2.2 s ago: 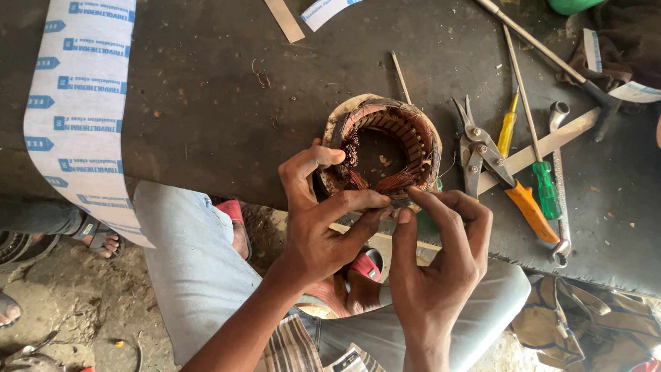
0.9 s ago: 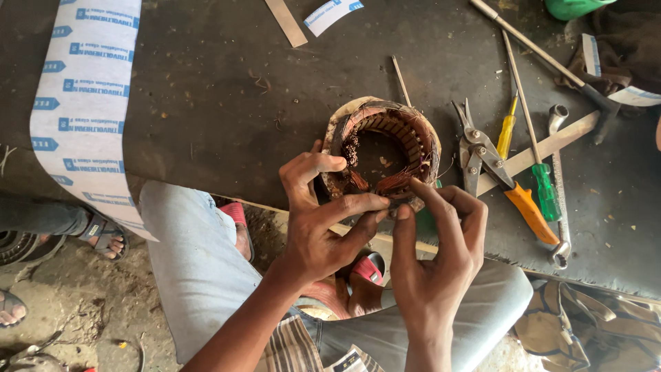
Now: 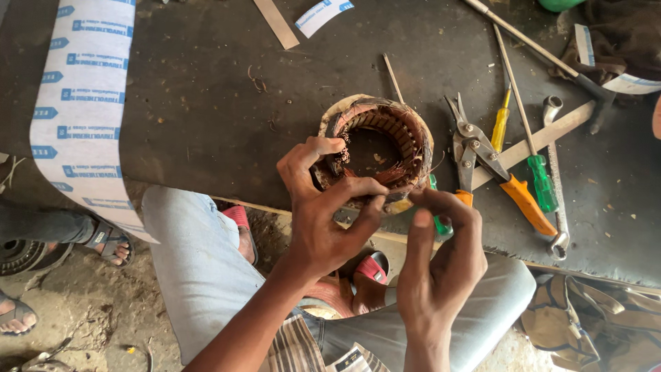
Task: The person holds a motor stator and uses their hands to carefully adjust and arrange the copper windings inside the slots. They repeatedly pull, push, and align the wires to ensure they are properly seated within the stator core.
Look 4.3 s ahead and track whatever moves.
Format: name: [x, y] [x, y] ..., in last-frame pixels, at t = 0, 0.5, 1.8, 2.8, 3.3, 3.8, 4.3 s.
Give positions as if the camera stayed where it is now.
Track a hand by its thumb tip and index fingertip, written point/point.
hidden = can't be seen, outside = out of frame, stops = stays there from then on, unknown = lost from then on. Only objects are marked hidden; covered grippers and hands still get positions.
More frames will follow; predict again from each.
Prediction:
right hand: [414, 207]/[424, 190] [392, 213]/[402, 190] [394, 209]/[402, 192] [390, 201]/[406, 183] [383, 207]/[410, 202] [402, 203]/[411, 182] [394, 207]/[409, 192]

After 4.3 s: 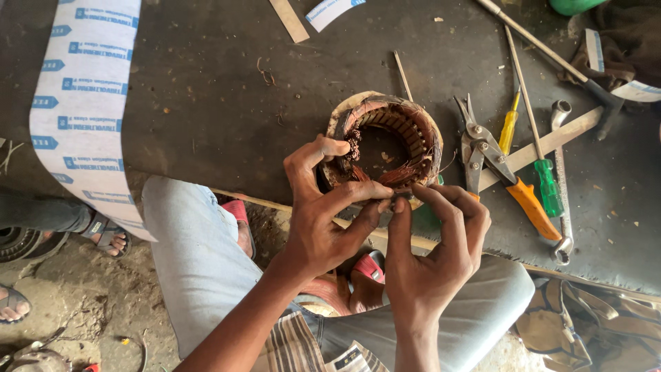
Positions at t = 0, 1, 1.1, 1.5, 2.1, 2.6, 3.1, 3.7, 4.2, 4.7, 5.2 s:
right hand: [402, 204]/[420, 190] [400, 207]/[425, 182] [400, 205]/[419, 185] [403, 193]/[414, 190] [416, 201]/[433, 181] [398, 206]/[411, 196] [390, 209]/[403, 202] [407, 203]/[421, 192] [392, 205]/[402, 201] [408, 204]/[421, 183] [405, 211]/[415, 204]

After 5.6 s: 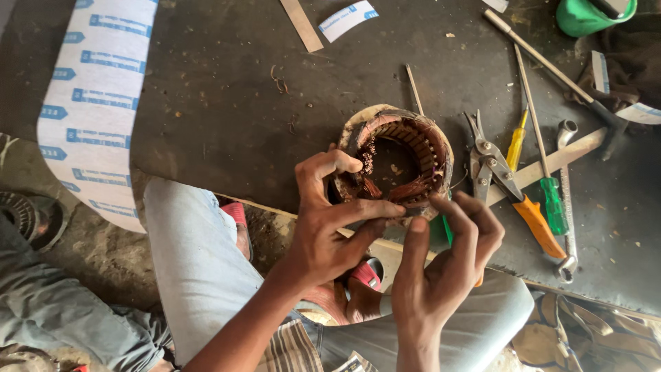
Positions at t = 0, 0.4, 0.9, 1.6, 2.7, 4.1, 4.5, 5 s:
right hand: [418, 217]/[432, 200] [421, 218]/[429, 200] [393, 220]/[400, 215] [412, 213]/[430, 193] [397, 218]/[407, 212] [417, 214]/[434, 190] [412, 211]/[421, 209] [423, 210]/[434, 198]

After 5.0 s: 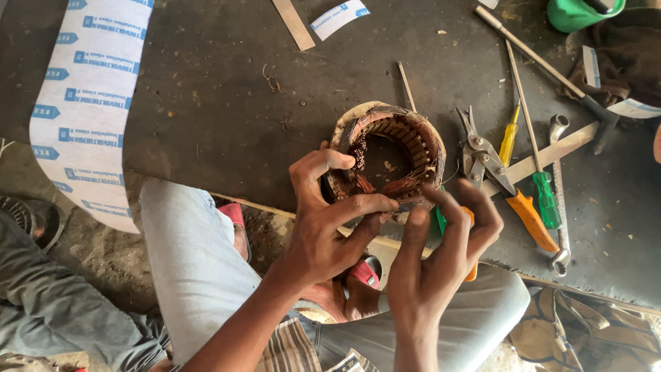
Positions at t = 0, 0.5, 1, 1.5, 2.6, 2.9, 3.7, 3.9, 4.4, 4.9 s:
right hand: [417, 207]/[429, 195] [413, 204]/[421, 203] [407, 208]/[422, 194] [408, 208]/[418, 194] [403, 209]/[410, 190] [402, 210]/[411, 186] [396, 215]/[400, 208] [402, 210]/[410, 204] [402, 209]/[413, 193] [396, 207]/[409, 199]

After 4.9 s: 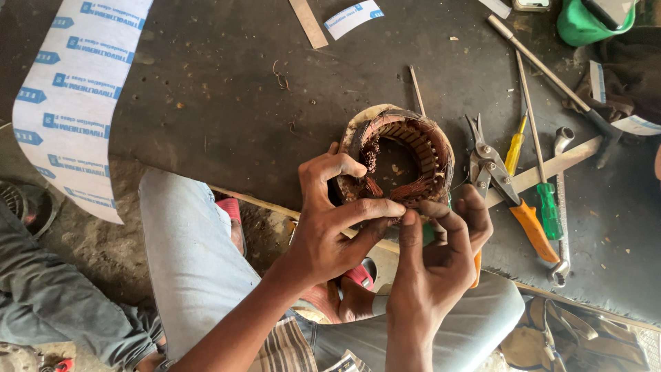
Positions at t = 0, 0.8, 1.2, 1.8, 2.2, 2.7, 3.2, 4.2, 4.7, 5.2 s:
right hand: [408, 212]/[422, 204] [406, 216]/[421, 207] [407, 216]/[413, 204] [407, 218]/[419, 207] [406, 216]/[412, 205] [407, 218]/[421, 207] [406, 217]/[416, 207] [404, 218]/[417, 210] [400, 218]/[413, 216] [404, 218]/[412, 215]

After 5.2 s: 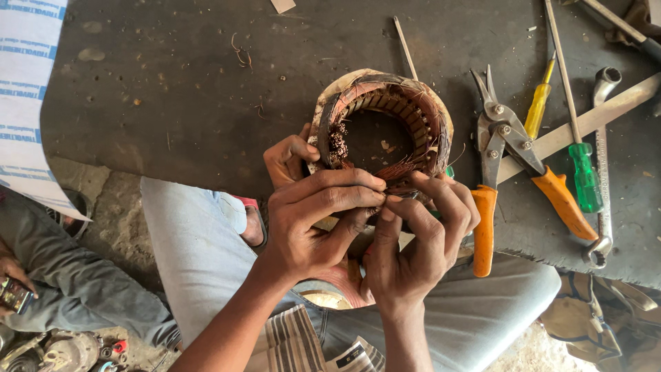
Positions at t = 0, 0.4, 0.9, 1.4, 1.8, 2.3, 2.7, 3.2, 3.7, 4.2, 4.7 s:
left hand: [378, 207]/[380, 199] [376, 205]/[377, 198] [377, 206]/[378, 200] [373, 207]/[376, 201] [374, 208]/[376, 201] [369, 207]/[367, 191] [363, 206]/[373, 208] [356, 208]/[374, 207] [367, 208]/[372, 186] [372, 208]/[376, 193] [371, 205]/[375, 191]
right hand: [390, 203]/[397, 199] [389, 203]/[408, 202] [390, 203]/[393, 197] [389, 206]/[394, 201] [386, 205]/[387, 206] [387, 211]/[423, 199] [399, 212]/[425, 196] [396, 204]/[405, 182] [388, 200]/[395, 192] [388, 204]/[414, 196] [388, 206]/[395, 198]

